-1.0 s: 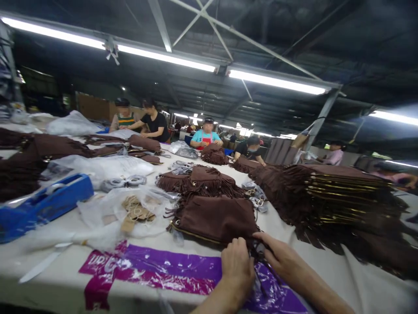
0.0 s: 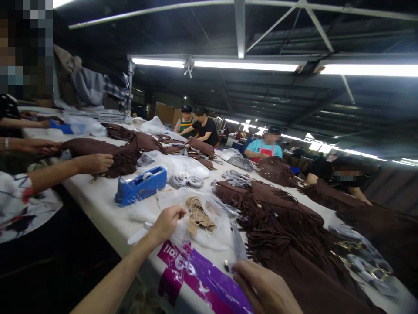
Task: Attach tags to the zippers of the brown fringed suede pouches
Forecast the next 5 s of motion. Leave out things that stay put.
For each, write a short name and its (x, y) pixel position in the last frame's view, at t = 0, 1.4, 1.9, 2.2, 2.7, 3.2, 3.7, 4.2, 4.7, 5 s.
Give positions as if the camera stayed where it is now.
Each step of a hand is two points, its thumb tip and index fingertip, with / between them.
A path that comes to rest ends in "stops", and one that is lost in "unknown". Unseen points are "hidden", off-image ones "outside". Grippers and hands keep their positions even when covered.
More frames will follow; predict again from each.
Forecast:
brown fringed suede pouch: (307, 283) (307, 283) (307, 283) (307, 283) (298, 281) (290, 297) (278, 305) outside outside outside
left hand: (178, 214)/(184, 218) outside outside outside outside outside outside outside outside outside
right hand: (237, 277)/(232, 282) outside unknown

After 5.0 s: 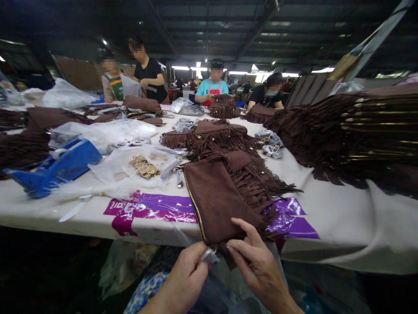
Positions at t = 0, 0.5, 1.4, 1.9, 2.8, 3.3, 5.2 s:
left hand: (210, 258)/(219, 259) (219, 251)/(223, 268) (219, 266)/(232, 254) (211, 258)/(215, 275) (201, 242)/(202, 257) (204, 253)/(199, 258) unknown
right hand: (236, 247)/(230, 255) (237, 261)/(230, 257) (226, 262)/(220, 265) (228, 267)/(222, 259) (211, 246)/(208, 256) (214, 243)/(216, 255) (249, 237)/(232, 225)

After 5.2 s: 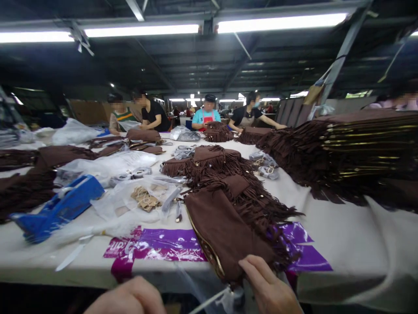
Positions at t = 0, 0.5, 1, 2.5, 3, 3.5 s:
brown fringed suede pouch: (227, 234) (249, 213) (244, 207) stops

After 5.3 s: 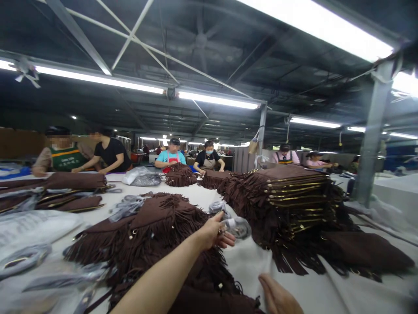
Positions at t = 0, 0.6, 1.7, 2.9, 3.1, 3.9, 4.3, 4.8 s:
brown fringed suede pouch: (209, 304) (209, 304) (209, 304) (209, 304) (209, 304) outside outside outside
coiled wrapped strap with gold clasp: (236, 228) outside outside hidden hidden hidden hidden hidden
left hand: (227, 226)/(226, 219) (187, 311)/outside outside outside unknown
right hand: (261, 280)/(257, 287) outside outside outside outside unknown

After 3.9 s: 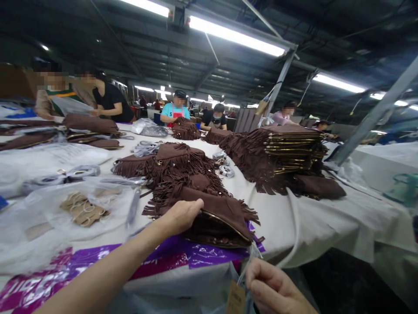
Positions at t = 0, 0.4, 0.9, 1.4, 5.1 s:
brown fringed suede pouch: (212, 216) (213, 219) (207, 223) (210, 213) (205, 216)
coiled wrapped strap with gold clasp: (223, 281) (226, 295) (220, 294) (221, 299) (223, 292)
left hand: (198, 212)/(198, 215) (201, 199)/(203, 203) (182, 231)/(183, 238) (172, 216)/(188, 207) (225, 224)/(232, 228)
right hand: (256, 286)/(254, 293) (212, 247)/(209, 246) (216, 232)/(217, 215) (220, 234)/(222, 212) (232, 225)/(235, 227)

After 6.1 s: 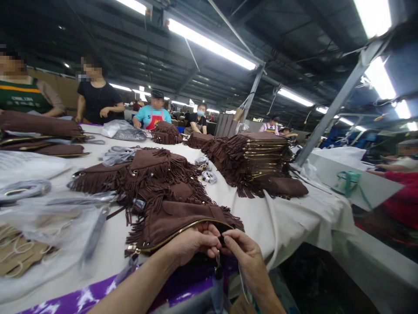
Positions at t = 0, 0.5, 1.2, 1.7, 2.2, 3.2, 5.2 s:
brown fringed suede pouch: (186, 222) (183, 222) (183, 223) (186, 221) (186, 220) (188, 221) (183, 245)
coiled wrapped strap with gold clasp: (217, 298) (217, 301) (216, 308) outside outside outside hidden
left hand: (219, 245)/(218, 239) (220, 248)/(218, 237) (220, 249)/(215, 238) (215, 247)/(215, 239) (216, 246)/(216, 239) (216, 246)/(216, 238) (154, 256)/(163, 253)
right hand: (224, 238)/(222, 238) (223, 239)/(221, 243) (216, 248)/(216, 258) (220, 243)/(217, 248) (221, 243)/(217, 247) (229, 313)/(224, 306) unknown

